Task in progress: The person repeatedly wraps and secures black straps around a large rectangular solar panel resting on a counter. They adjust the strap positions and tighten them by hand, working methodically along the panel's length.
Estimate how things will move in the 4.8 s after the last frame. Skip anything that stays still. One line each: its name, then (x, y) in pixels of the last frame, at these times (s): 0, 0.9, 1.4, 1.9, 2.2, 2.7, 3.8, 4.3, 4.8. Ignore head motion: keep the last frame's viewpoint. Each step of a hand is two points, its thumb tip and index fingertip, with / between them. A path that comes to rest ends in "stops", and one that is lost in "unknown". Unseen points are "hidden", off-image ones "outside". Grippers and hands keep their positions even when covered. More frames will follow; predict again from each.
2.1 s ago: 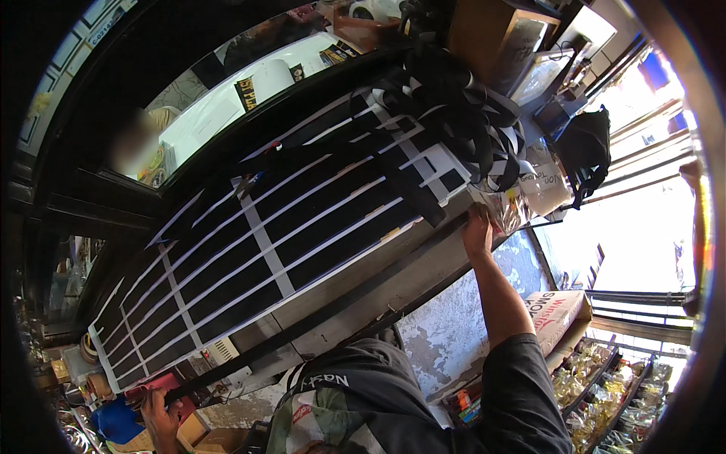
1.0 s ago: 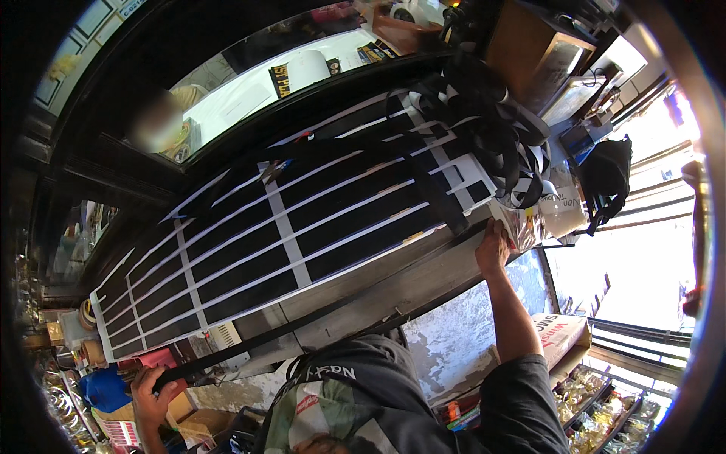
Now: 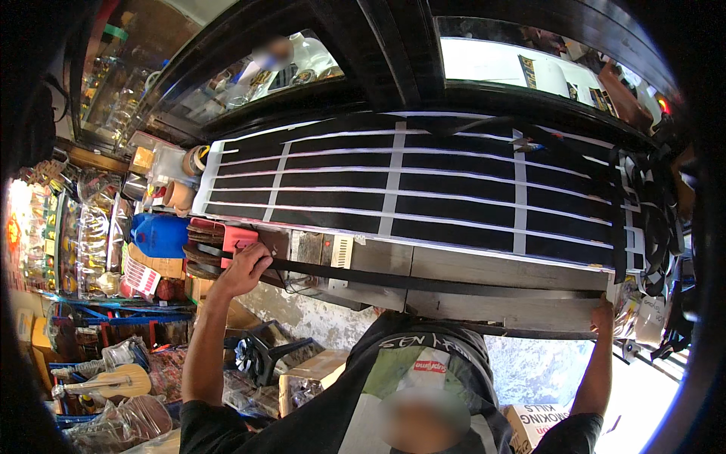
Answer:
left hand: (269, 260)/(265, 258) (279, 264)/(277, 263) stops
right hand: (596, 314)/(602, 296) (597, 303)/(598, 301) (601, 296)/(597, 303) (603, 295)/(596, 315) (603, 297)/(596, 312) (604, 294)/(596, 309) (603, 300)/(597, 305) (602, 298)/(596, 312) (605, 293)/(594, 318)

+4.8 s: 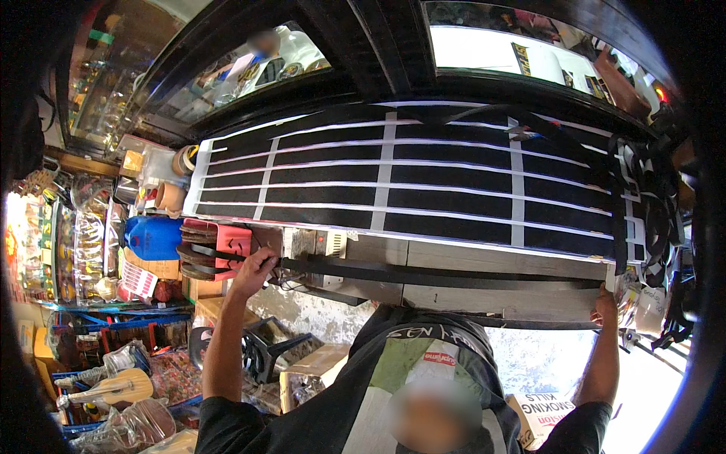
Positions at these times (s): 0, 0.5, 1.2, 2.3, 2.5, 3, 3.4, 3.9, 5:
black webbing strap: (437, 279) (438, 279) (449, 272) (453, 276) (453, 278) (449, 273) (429, 285) (469, 303) (485, 237)
black webbing strap: hidden hidden (263, 268) (278, 259) (289, 257) (264, 267) stops
left hand: (275, 259)/(275, 260) (276, 259)/(275, 258) (261, 254)/(260, 254) (280, 248)/(278, 254) (296, 250)/(298, 256) (287, 278)/(288, 284) (334, 325)/(337, 307) (337, 289)/(355, 284) (305, 202)/(307, 173)
right hand: (604, 282)/(593, 307) (602, 284)/(592, 297) (599, 291)/(597, 289) (390, 285)/(391, 256) (357, 280)/(362, 250) (359, 272)/(361, 256) (352, 293)/(349, 277) (429, 332)/(436, 316) (616, 250)/(616, 239)

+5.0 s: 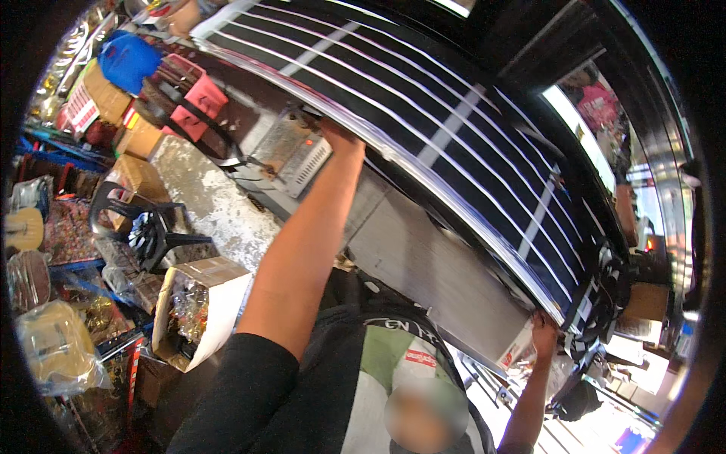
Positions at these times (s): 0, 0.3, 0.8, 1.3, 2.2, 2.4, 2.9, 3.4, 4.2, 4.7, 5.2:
black webbing strap: (225, 138) (225, 138) (225, 138) (217, 140) (171, 154) (158, 145) (161, 142) (174, 124) (277, 157) (444, 271) (441, 281)
left hand: (314, 100)/(336, 76) (355, 86)/(384, 71) (314, 274)/(314, 269) (251, 177)/(242, 153) (174, 185)/(184, 181) (171, 186)/(182, 182) (178, 179)/(187, 174) (196, 159)/(204, 127) (254, 162)/(251, 140) (237, 134)/(236, 123) (221, 103)/(212, 93)
right hand: (539, 318)/(543, 310) (539, 298)/(545, 293) (462, 322)/(466, 314) (418, 289)/(418, 279) (205, 201)/(217, 181) (200, 165)/(215, 156) (210, 154)/(219, 156) (256, 159)/(255, 168) (454, 300)/(456, 302) (505, 333)/(501, 329) (497, 336)/(494, 334)

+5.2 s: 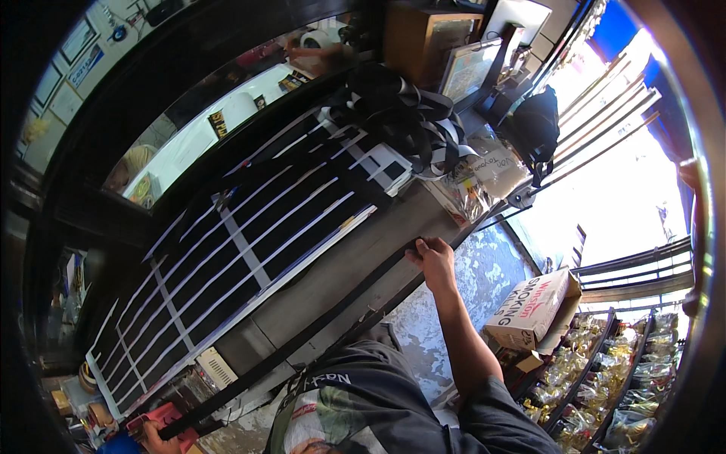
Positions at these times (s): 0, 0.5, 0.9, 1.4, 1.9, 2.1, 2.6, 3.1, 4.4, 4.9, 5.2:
black webbing strap: (301, 338) (339, 300) (341, 296) (338, 293) (332, 297) (329, 299) (308, 313) (303, 323) (300, 337) stops
left hand: (164, 424)/(156, 427) (187, 431)/(176, 425) (185, 423)/(169, 418) (164, 411)/(160, 408) (175, 415)/(170, 413) (174, 417)/(172, 415) (167, 411)/(165, 416) (172, 406)/(170, 405) (186, 409)/(185, 412) (192, 407)/(190, 411) (192, 407)/(193, 409)
right hand: (420, 238)/(419, 239) (434, 218)/(442, 215) (426, 221)/(432, 211) (424, 232)/(433, 210) (424, 229)/(432, 210) (425, 229)/(432, 209) (426, 224)/(434, 206) (439, 221)/(441, 207) (446, 213)/(448, 213) (448, 212)/(447, 196) (451, 214)/(455, 215)

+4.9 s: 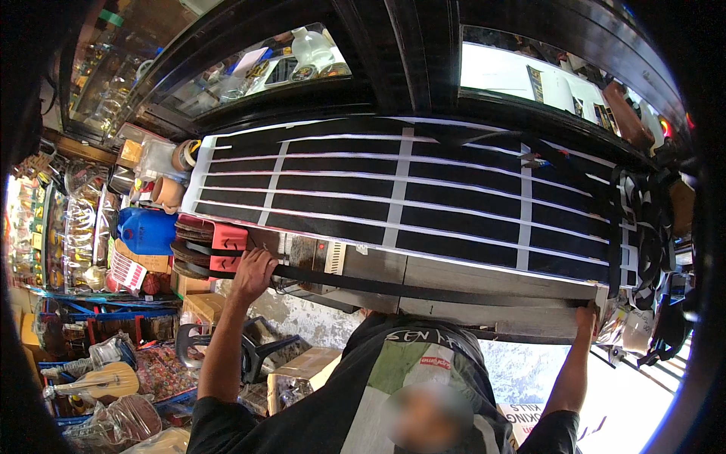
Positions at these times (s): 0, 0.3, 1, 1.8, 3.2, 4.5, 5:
black webbing strap: (425, 293) (425, 292) (428, 293) (429, 294) (430, 295) (432, 295) (444, 284)
left hand: (275, 261)/(269, 261) (275, 260)/(272, 262) (275, 259)/(275, 261) (275, 258)/(275, 261) (276, 259)/(276, 263) (276, 258)/(275, 261) (261, 268)/(261, 270)
right hand: (583, 310)/(592, 298) (581, 312)/(581, 316) (585, 307)/(592, 298) (585, 310)/(589, 298) (582, 311)/(584, 310) stops

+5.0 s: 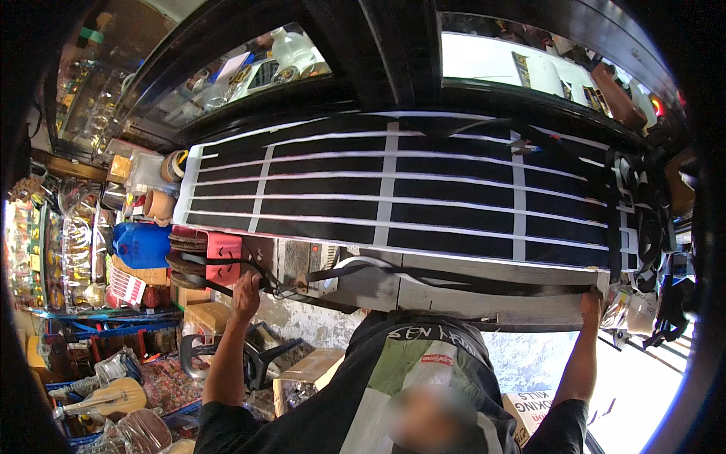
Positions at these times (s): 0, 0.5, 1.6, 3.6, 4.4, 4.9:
black webbing strap: (442, 278) (455, 276) (455, 269) (371, 443) (491, 385) (526, 301)
left hand: (257, 275)/(257, 276) (268, 257)/(265, 257) (313, 355)/(310, 353) (288, 406)/(284, 399) (345, 346)/(344, 329) (396, 250)/(398, 243)
right hand: (585, 295)/(586, 297) (584, 293)/(591, 281) (587, 296)/(589, 293) outside unknown

